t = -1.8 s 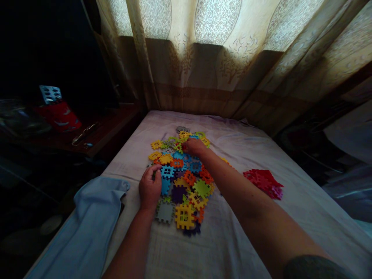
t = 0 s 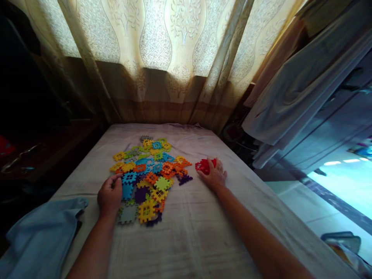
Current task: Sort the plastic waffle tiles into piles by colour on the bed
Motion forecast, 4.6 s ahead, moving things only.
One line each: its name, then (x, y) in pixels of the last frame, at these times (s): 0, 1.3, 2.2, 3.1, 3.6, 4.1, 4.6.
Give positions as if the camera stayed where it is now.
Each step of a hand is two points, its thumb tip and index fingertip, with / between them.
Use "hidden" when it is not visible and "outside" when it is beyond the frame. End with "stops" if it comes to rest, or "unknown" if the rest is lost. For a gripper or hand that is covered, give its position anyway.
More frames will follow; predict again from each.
pile of red and pink tiles: (208, 166) (211, 147) stops
left hand: (119, 179)/(121, 175) (120, 180)/(120, 178) (120, 180)/(121, 176) (124, 179)/(124, 174) (127, 182)/(127, 178) (158, 216)/(152, 192) (148, 195)/(147, 181)
right hand: (199, 170)/(209, 158) (201, 148)/(206, 144) (150, 139)/(155, 135) (148, 176)/(145, 168) (152, 185)/(152, 173) (182, 186)/(179, 179) (187, 182)/(181, 178)

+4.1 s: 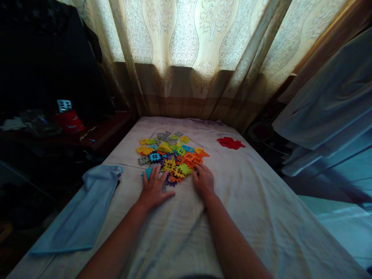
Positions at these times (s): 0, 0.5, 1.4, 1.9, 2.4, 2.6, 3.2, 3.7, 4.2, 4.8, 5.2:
orange triangular tile: hidden hidden hidden hidden (186, 168) (198, 166) (218, 169) (220, 171) (220, 171) (220, 171) (219, 167)
left hand: (171, 191)/(169, 172) (165, 173)/(165, 163) (158, 176)/(158, 169) (156, 173)/(157, 169) (155, 173)/(158, 170) (155, 174)/(158, 170) (159, 175)/(162, 172) (169, 180)/(168, 170) (170, 179)/(170, 169) (168, 175)/(168, 173) (169, 176)/(168, 173)
right hand: (194, 172)/(193, 166) (199, 169)/(195, 166) (198, 170)/(195, 169) (183, 177)/(182, 169) (186, 173)/(185, 171) (197, 170)/(196, 168) (218, 172)/(217, 171) (200, 170)/(198, 166) (176, 181)/(175, 174) (198, 173)/(194, 169) (204, 171)/(200, 167)

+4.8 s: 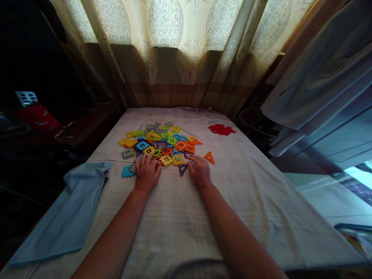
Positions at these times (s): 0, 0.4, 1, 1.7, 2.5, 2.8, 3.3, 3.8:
orange triangular tile: (209, 158) (210, 153) (212, 145) stops
orange square tile: hidden hidden (157, 163) (171, 159) (219, 148) stops
left hand: (159, 167)/(158, 165) (160, 168)/(159, 165) (156, 162)/(155, 160) (168, 168)/(168, 162) (164, 168)/(167, 161) stops
right hand: (189, 162)/(185, 158) (195, 159)/(191, 155) (211, 149)/(211, 144) (173, 160)/(171, 158) (222, 149)/(222, 148) (224, 149)/(223, 148) (199, 151)/(196, 148) (189, 154)/(189, 152)

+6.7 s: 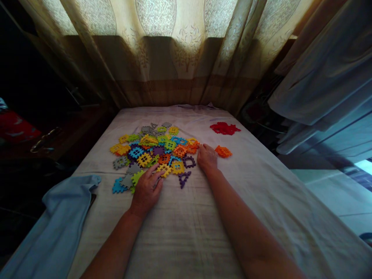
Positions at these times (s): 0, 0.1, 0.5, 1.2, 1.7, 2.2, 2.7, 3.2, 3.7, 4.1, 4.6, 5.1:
orange triangular tile: (198, 145) (198, 146) (200, 145) (214, 147) (210, 145) (213, 147) stops
orange square lattice tile: hidden hidden hidden (189, 148) (189, 148) (189, 148) (190, 151) (194, 151) (207, 143) (226, 144) (224, 150) (224, 150)
right hand: (200, 152)/(198, 146) (200, 152)/(198, 147) (203, 149)/(202, 147) (221, 150)/(219, 148) (208, 149)/(206, 147) (192, 155)/(189, 150) (194, 155)/(194, 155) (196, 154)/(195, 154) (212, 142)/(211, 144) (235, 144)/(233, 143) (235, 148)/(233, 148) (231, 145)/(229, 144)

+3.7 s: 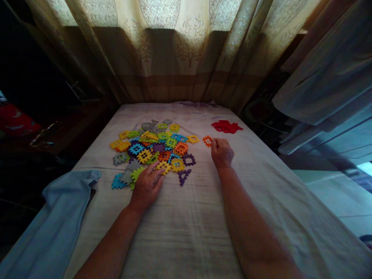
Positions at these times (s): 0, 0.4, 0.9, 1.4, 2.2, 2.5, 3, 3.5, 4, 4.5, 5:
orange square lattice tile: (208, 141) (228, 143) (225, 149) (225, 149) (225, 149) (225, 149) (225, 149) (225, 149) (225, 149) hidden hidden
orange waffle tile: (181, 148) (181, 148) (181, 148) (181, 148) (181, 148) (181, 148) (181, 148) (182, 147) (196, 144) (217, 144) (220, 147)
right hand: (213, 140)/(211, 142) (236, 142)/(234, 142) (236, 146)/(234, 146) (232, 143)/(230, 143) (200, 145)/(198, 141) (194, 147)/(192, 144) (185, 153)/(185, 146) (184, 155)/(183, 153) (195, 148)/(194, 148) (215, 148)/(215, 148) (188, 152)/(186, 147)

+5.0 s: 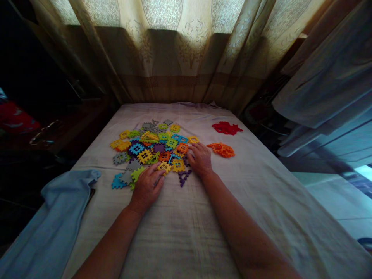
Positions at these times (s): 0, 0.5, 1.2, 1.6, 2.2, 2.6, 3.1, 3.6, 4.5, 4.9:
orange square window tile: (182, 149) (182, 150) (194, 144) (217, 142) (202, 144) (208, 140) (203, 141) (228, 146) (223, 149) (223, 149)
blue square frame tile: (180, 139) (180, 139) (187, 144) (206, 145) (196, 156) (197, 146) (195, 168) stops
yellow square frame tile: (193, 140) (193, 140) (195, 140) (202, 141) hidden hidden hidden (202, 141) stops
right hand: (189, 153)/(187, 148) (183, 156)/(184, 152) (198, 147)/(197, 145) (220, 143)/(222, 141) (208, 144)/(207, 143) (211, 142)/(211, 142) (208, 141)/(209, 140) (235, 146)/(235, 146) (190, 150)/(190, 148) (164, 159)/(166, 154)

